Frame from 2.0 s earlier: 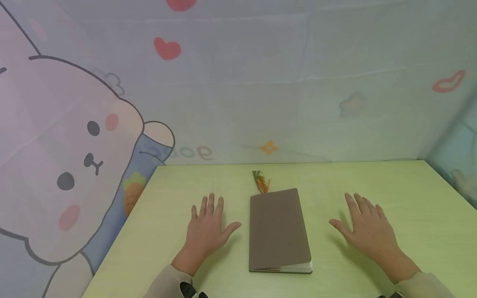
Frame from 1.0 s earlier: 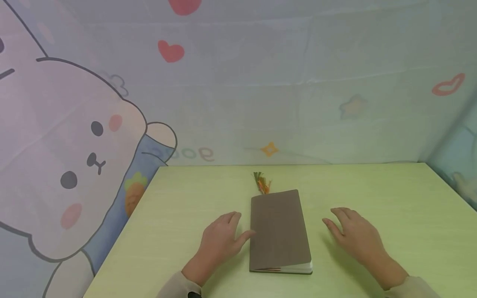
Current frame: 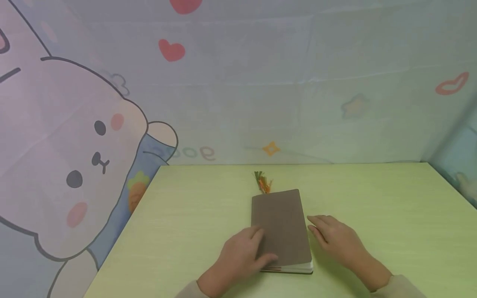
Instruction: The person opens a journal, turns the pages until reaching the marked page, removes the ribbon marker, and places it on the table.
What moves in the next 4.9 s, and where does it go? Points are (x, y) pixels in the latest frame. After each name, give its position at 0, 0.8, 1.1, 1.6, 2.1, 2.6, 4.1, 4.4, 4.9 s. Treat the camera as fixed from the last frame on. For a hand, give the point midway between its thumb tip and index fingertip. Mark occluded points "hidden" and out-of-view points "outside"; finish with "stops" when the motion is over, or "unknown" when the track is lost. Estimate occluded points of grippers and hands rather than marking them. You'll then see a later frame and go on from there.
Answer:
brown journal with white pages: (280, 230) (280, 229) (279, 228) (279, 229) (273, 233) (264, 232) (257, 230) stops
left hand: (266, 237) (274, 244) (271, 243) (258, 235) (238, 229) (228, 229) (229, 235) (231, 236) (235, 239)
right hand: (303, 219) (297, 216) (295, 216) (295, 223) (294, 233) (291, 241) (287, 242) (287, 239) (282, 234)

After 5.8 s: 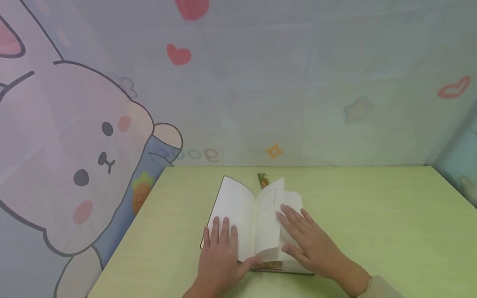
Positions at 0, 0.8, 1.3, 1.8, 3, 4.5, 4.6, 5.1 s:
left hand: (245, 236) (239, 228) (234, 228) (234, 233) (229, 242) (232, 240) (232, 239) (231, 232)
right hand: (277, 224) (280, 232) (285, 241) (286, 243) (289, 246) (270, 240) stops

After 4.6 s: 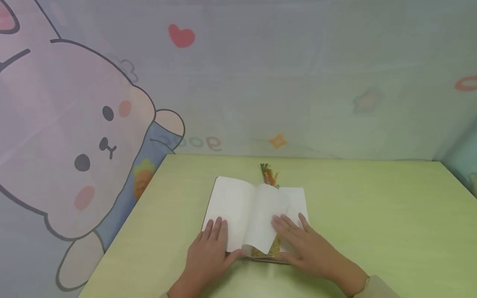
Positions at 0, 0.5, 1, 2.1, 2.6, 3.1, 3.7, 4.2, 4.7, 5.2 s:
yellow bookmark with green tassel: (270, 227) (270, 227) (270, 227) (270, 227) (270, 220) (270, 221) (267, 218) (269, 216) (277, 210) (289, 207)
left hand: (233, 230) (233, 223) (222, 218) (228, 226) stops
right hand: (270, 233) (271, 230) (276, 229) (278, 216) (276, 211) (274, 210) (269, 208) (272, 205) (279, 200) (292, 198)

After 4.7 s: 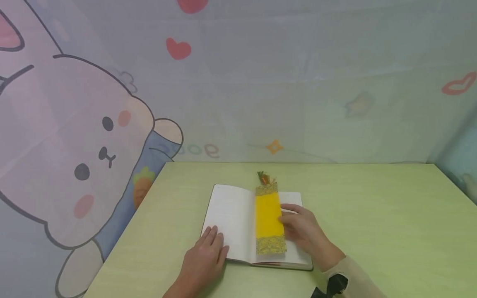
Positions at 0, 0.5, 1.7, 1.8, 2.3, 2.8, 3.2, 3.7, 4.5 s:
yellow bookmark with green tassel: (269, 218) (281, 215) (320, 214) (324, 215) (342, 220) (357, 226) (363, 230) (368, 233) (367, 235)
right hand: (275, 207) (288, 205) (324, 205) (328, 206) (343, 211) (358, 216) (364, 216) (368, 216) (359, 220)

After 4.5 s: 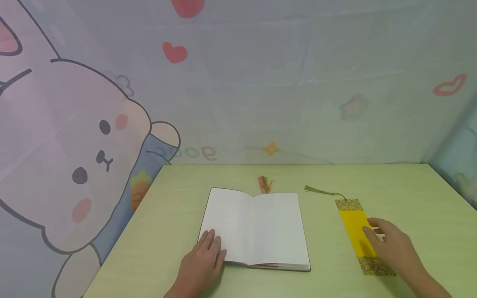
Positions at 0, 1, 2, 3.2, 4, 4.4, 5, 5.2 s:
right hand: (355, 219) (326, 220) (303, 227) (292, 246) (290, 239) (287, 232) (281, 226) (276, 225)

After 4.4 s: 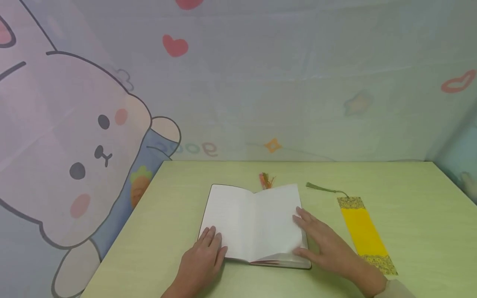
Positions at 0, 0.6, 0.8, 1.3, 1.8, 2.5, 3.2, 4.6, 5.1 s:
right hand: (288, 230) (282, 224) (277, 223) (263, 223) (250, 230) (234, 244) (231, 238) (254, 236) (273, 232)

